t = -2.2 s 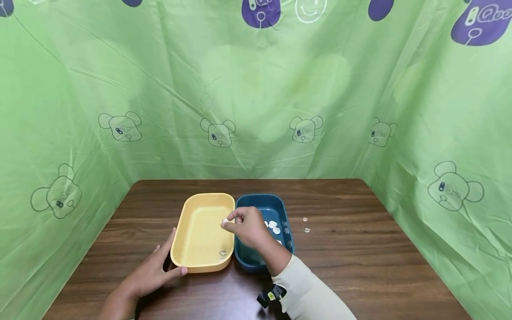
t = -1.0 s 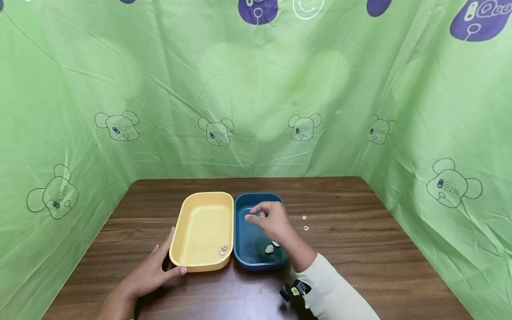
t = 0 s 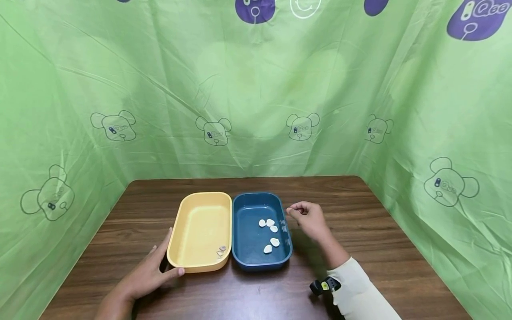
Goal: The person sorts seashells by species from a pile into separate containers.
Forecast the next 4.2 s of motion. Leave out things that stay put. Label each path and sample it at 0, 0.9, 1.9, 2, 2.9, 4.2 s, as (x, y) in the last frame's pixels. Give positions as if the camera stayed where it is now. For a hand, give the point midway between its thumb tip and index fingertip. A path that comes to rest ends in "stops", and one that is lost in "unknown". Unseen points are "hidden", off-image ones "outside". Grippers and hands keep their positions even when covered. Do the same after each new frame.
right hand: (288, 212) (303, 213) stops

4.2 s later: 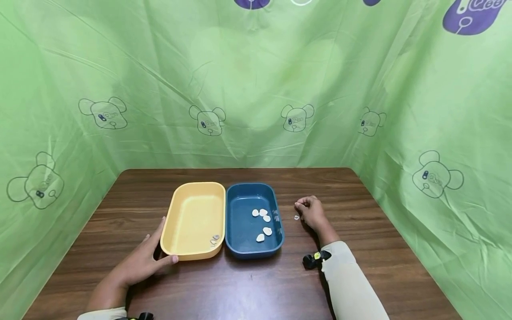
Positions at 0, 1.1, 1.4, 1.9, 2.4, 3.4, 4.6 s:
small seashell: (295, 205) (293, 198) (291, 196) (288, 193) (275, 192) (232, 205) (201, 217)
right hand: (296, 206) (295, 200) (294, 198) (289, 195) (275, 194) (231, 206) (219, 202)

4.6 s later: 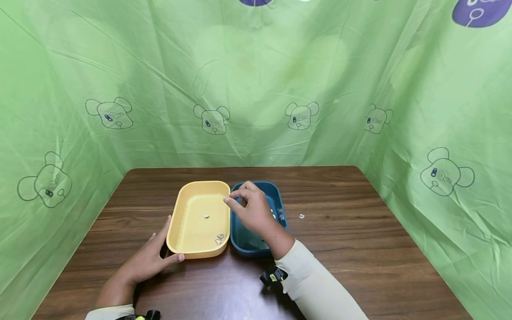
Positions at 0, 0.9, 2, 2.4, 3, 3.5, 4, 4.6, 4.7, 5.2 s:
right hand: (223, 201) (259, 193) (299, 196) (303, 205) (303, 212) (300, 217) (302, 219) (304, 218) (304, 218) (304, 211)

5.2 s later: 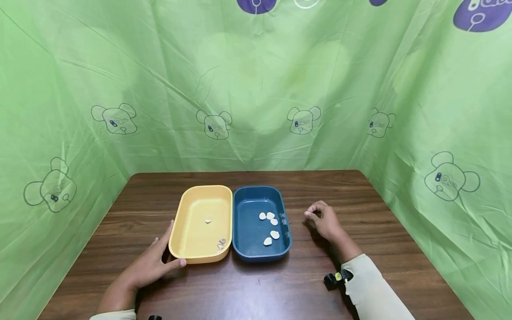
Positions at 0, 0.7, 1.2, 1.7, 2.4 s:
small seashell: (306, 213) (300, 202) (281, 198) (258, 198) (233, 209)
right hand: (307, 215) (300, 203) (281, 199) (257, 199) (231, 212)

